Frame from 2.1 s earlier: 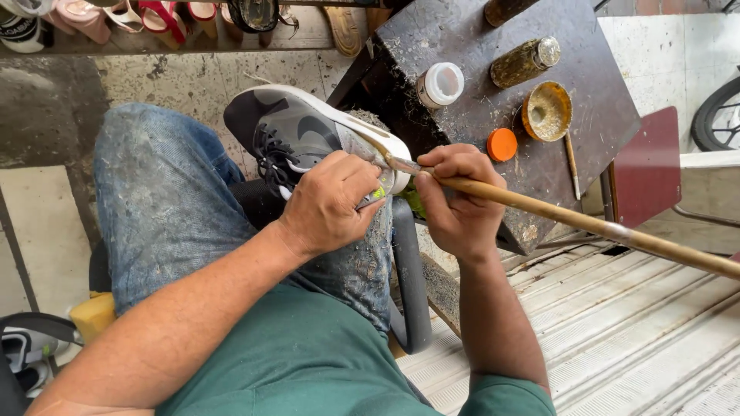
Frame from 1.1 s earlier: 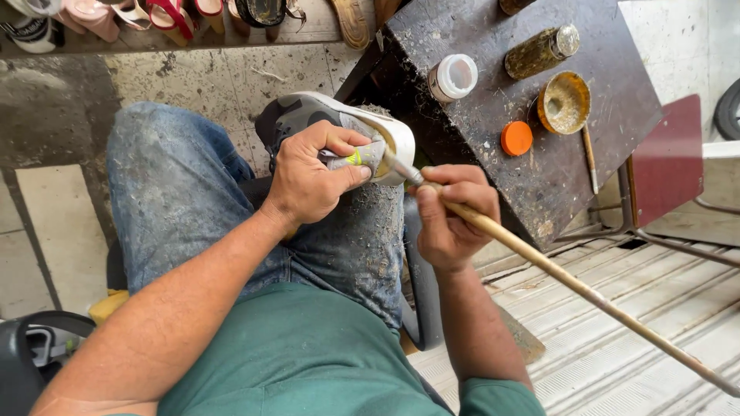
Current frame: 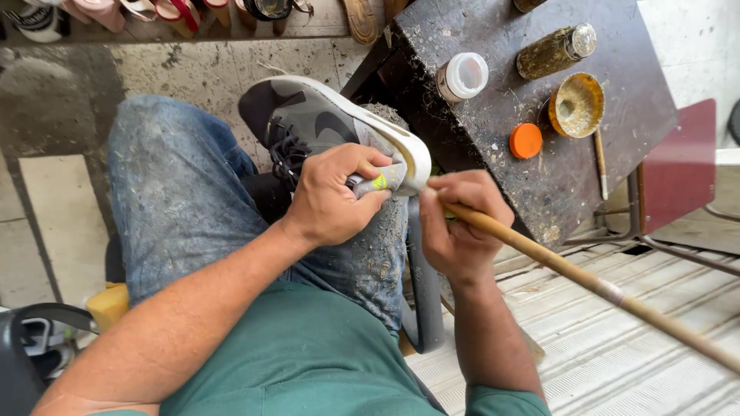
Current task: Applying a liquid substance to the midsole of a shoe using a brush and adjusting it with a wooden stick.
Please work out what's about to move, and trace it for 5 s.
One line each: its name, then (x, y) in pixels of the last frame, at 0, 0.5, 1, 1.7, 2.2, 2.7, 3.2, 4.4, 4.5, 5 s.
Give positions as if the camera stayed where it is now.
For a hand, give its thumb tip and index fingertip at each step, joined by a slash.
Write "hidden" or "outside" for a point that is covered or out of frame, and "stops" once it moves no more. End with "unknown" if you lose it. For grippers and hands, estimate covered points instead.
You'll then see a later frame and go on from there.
gray sneaker with white sole: (332, 133) (336, 160) (278, 189) (291, 190) (292, 190) (299, 186) (301, 187) (265, 195) stops
long wooden-handled brush: (572, 272) (670, 206) (612, 71) (604, 104) (538, 185) (520, 163) (517, 169) (485, 160) (491, 164) (510, 160)
left hand: (387, 191)/(378, 177) (350, 130)/(333, 126) (366, 173)/(359, 149) (345, 174)/(319, 131) (342, 168)/(328, 135) (342, 169)/(327, 137) (346, 169)/(329, 140) (350, 179)/(333, 150) stops
right hand: (425, 183)/(439, 202) (549, 154)/(566, 167) (485, 77)/(487, 68) (557, 71)/(560, 84) (417, 184)/(432, 176) (404, 174)/(422, 171) (404, 170)/(423, 168) (357, 181)/(371, 183) (361, 191)/(367, 189) (403, 173)/(427, 163)

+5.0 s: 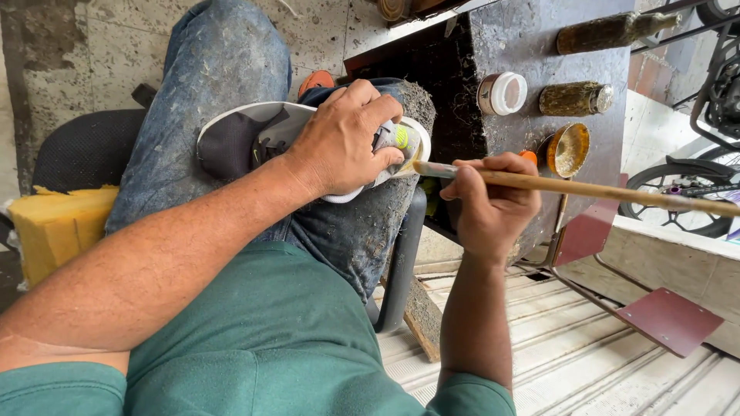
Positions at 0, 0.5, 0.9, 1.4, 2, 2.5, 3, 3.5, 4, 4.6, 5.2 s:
gray sneaker with white sole: (310, 144) (309, 143) (315, 145) (357, 151) (372, 152) (375, 151) (375, 153) (417, 189) (339, 202) (333, 141) (263, 162)
long wooden-handled brush: (572, 188) (568, 157) (570, 227) (548, 214) (536, 209) (545, 210) (547, 221) (633, 183) (551, 177) (460, 123) (373, 151)
left hand: (400, 156)/(395, 123) (400, 159)/(395, 123) (399, 159)/(396, 120) (407, 156)/(400, 124) (410, 155)/(402, 124) (412, 158)/(405, 125) (420, 159)/(412, 125) (429, 212)/(434, 126) (331, 215)/(329, 116) (326, 265)/(362, 274) (261, 265)/(269, 189)
right hand: (465, 168)/(488, 166) (442, 149)/(460, 160) (476, 165)/(491, 175) (477, 174)/(485, 183) (457, 182)/(472, 193) (475, 157)/(487, 166) (451, 198)/(465, 213) (447, 245)/(480, 159) (374, 233)/(408, 156) (406, 206)/(369, 183) (316, 242)/(311, 199)

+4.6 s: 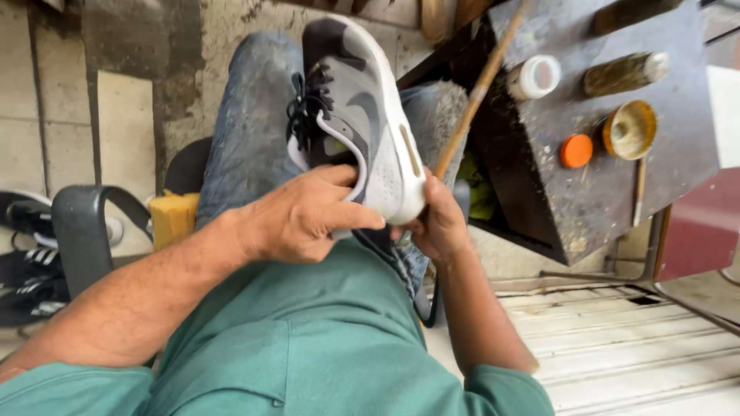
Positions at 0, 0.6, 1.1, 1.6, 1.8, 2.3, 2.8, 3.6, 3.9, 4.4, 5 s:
gray sneaker with white sole: (358, 121) (311, 153) (313, 152) (332, 144) (344, 147) (352, 148) (353, 152) (355, 153) (355, 148) (347, 152) (374, 120)
long wooden-handled brush: (476, 98) (403, 137) (395, 135) (401, 117) (391, 111) (322, 153) (414, 109) (355, 128) (345, 131) (300, 188) (451, 145)
left hand: (354, 221)/(383, 226) (311, 239)/(316, 176) (309, 213)/(307, 167) (323, 198)/(330, 152) (332, 200)/(341, 149) (339, 202)/(348, 148) (341, 206)/(350, 151) (338, 201)/(336, 138) (345, 201)/(346, 139) (347, 219)/(357, 170) (385, 192)/(388, 123)
right hand: (433, 180)/(400, 164) (355, 217)/(354, 187) (347, 229)/(350, 191) (371, 185)/(378, 169) (370, 172)/(379, 170) (358, 198)/(377, 154) (388, 191)/(405, 173) (361, 216)/(384, 195) (362, 224)/(383, 191) (349, 240)/(371, 207) (420, 192)/(419, 179)

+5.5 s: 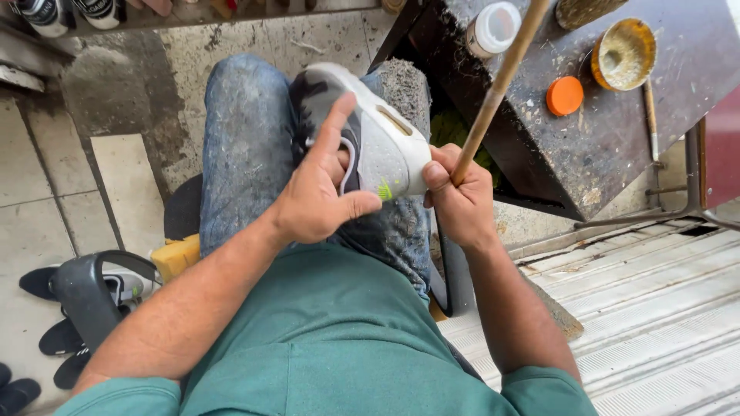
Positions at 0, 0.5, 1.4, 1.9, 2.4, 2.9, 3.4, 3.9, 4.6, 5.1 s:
gray sneaker with white sole: (361, 133) (349, 140) (350, 143) (336, 108) (326, 152) (330, 149) (324, 151) (314, 144) (294, 159) (287, 159)
long wooden-handled brush: (495, 92) (381, 109) (415, 128) (498, 27) (431, 51) (411, 93) (389, 100) (388, 106) (312, 230) (295, 241)
left hand: (375, 203)/(345, 103) (376, 205)/(358, 126) (373, 169)/(350, 104) (331, 112)/outside (332, 147)/(256, 52) (321, 172)/(273, 71) (312, 183)/(282, 79) (303, 170)/(264, 66) (297, 209)/(284, 160) (328, 177)/(325, 166)
right hand: (427, 162)/(417, 147) (400, 169)/(424, 183) (397, 167)/(398, 154) (397, 119)/(395, 86) (362, 112)/(368, 96) (365, 176)/(373, 152) (359, 178)/(364, 158) (366, 183)/(365, 158) (365, 197)/(373, 174) (348, 203)/(367, 175)

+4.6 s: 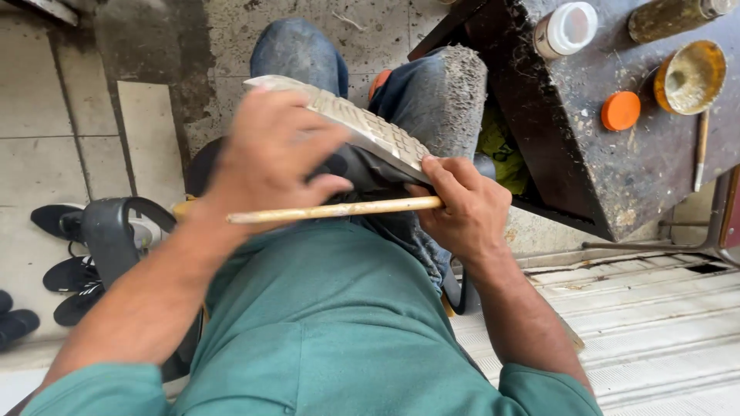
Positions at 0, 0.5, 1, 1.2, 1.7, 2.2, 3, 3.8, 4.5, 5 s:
gray sneaker with white sole: (347, 133) (341, 132) (341, 131) (343, 137) (406, 160) (399, 173) (368, 178) (354, 155) (320, 138) (347, 121)
long wooden-handled brush: (353, 208) (338, 217) (338, 210) (643, 148) (615, 270) (581, 254) (470, 244) (447, 202) (383, 196) (404, 194)
left hand: (354, 184)/(346, 132) (378, 157)/(378, 145) (393, 175)/(397, 135) (388, 165)/(406, 147) (421, 154)/(417, 120) (408, 150)/(410, 122) (391, 163)/(387, 128) (361, 103)/(356, 83) (323, 92)/(295, 12) (367, 120)/outside
right hand: (411, 183)/(425, 161) (397, 186)/(420, 161) (405, 174)/(424, 159) (530, 151)/(509, 145) (511, 237)/(586, 159) (494, 198)/(571, 136) (395, 159)/(440, 155) (380, 116)/(413, 93) (350, 110)/(377, 103) (386, 88)/(422, 76)

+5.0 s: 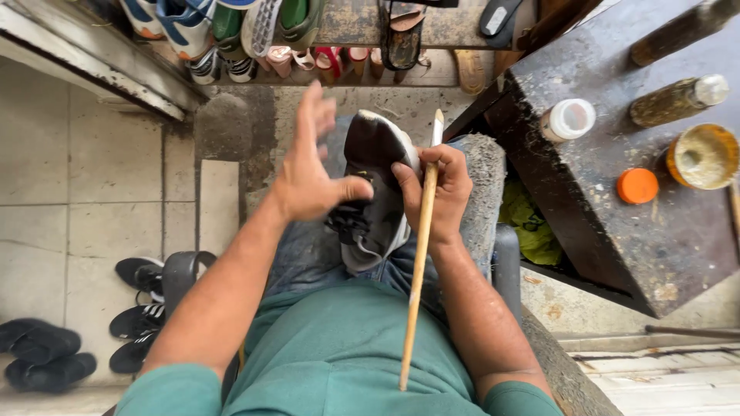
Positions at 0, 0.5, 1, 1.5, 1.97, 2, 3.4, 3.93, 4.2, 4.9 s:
gray sneaker with white sole: (373, 191) (388, 204) (388, 216) (391, 225) (389, 230) (389, 230) (322, 193) (314, 214) (312, 215) (318, 208)
long wooden-handled brush: (421, 252) (476, 208) (499, 235) (504, 244) (495, 259) (494, 259) (411, 262) (357, 251) (358, 255) (422, 252)
left hand: (385, 189)/(316, 88) (412, 155)/(409, 121) (421, 156)/(426, 137) (432, 169)/(433, 152) (425, 170)/(434, 145) (427, 169)/(436, 144) (306, 201)/(240, 146) (303, 204)/(296, 197) (302, 204)/(293, 203) (254, 204)/(242, 196)
right hand: (405, 165)/(433, 156) (436, 116)/(443, 113) (441, 149)/(465, 134) (438, 166)/(455, 149) (432, 167)/(452, 147) (432, 166)/(452, 147) (347, 193)/(354, 175) (306, 204)/(318, 200) (305, 205)/(315, 203) (371, 244)/(386, 188)

